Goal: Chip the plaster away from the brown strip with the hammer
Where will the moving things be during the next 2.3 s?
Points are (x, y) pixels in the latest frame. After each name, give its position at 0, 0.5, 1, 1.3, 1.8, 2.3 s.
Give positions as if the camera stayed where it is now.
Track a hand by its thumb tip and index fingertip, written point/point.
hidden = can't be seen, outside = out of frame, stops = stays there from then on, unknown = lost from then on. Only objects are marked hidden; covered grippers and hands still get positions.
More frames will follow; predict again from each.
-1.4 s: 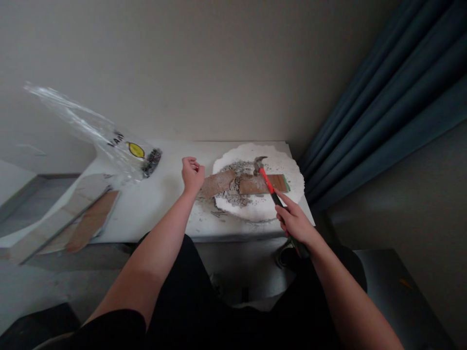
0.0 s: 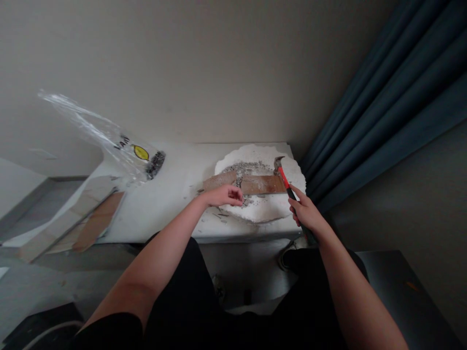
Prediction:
left hand: (241, 206)/(241, 204) (257, 174)/(256, 177) (254, 176)/(254, 179) stops

